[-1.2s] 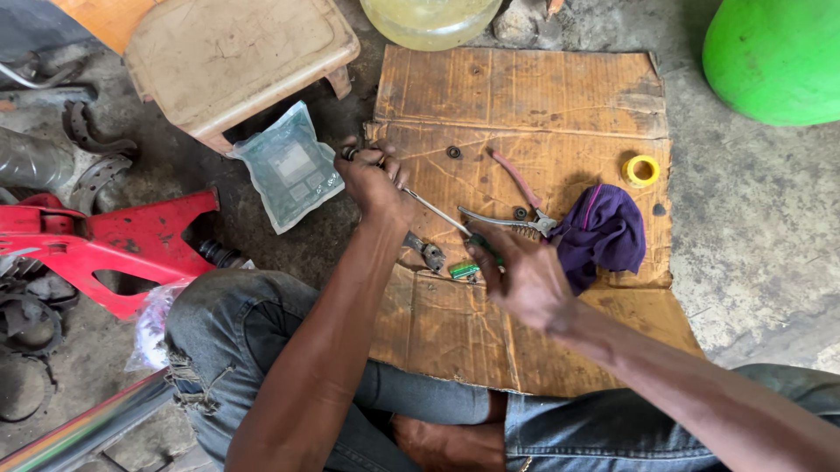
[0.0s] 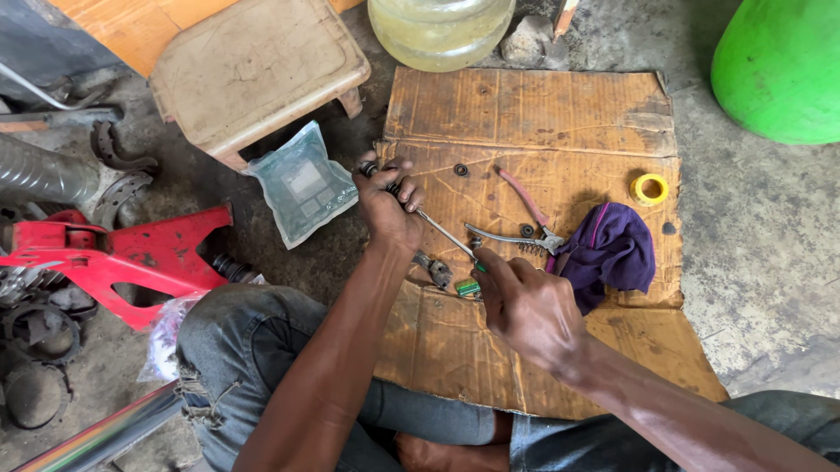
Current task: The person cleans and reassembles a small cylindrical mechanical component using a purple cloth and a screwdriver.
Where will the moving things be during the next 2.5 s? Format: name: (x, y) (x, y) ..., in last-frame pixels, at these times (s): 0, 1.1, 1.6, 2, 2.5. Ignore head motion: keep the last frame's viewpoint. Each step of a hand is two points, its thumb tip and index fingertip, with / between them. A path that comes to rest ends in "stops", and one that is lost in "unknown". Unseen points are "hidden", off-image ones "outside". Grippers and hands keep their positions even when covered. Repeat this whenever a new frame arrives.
green-handled screwdriver: (471, 254) (471, 267) stops
right hand: (484, 272)/(483, 247) (488, 267)/(474, 273) (487, 268)/(472, 298) (478, 278)/(477, 294) (486, 270)/(472, 286)

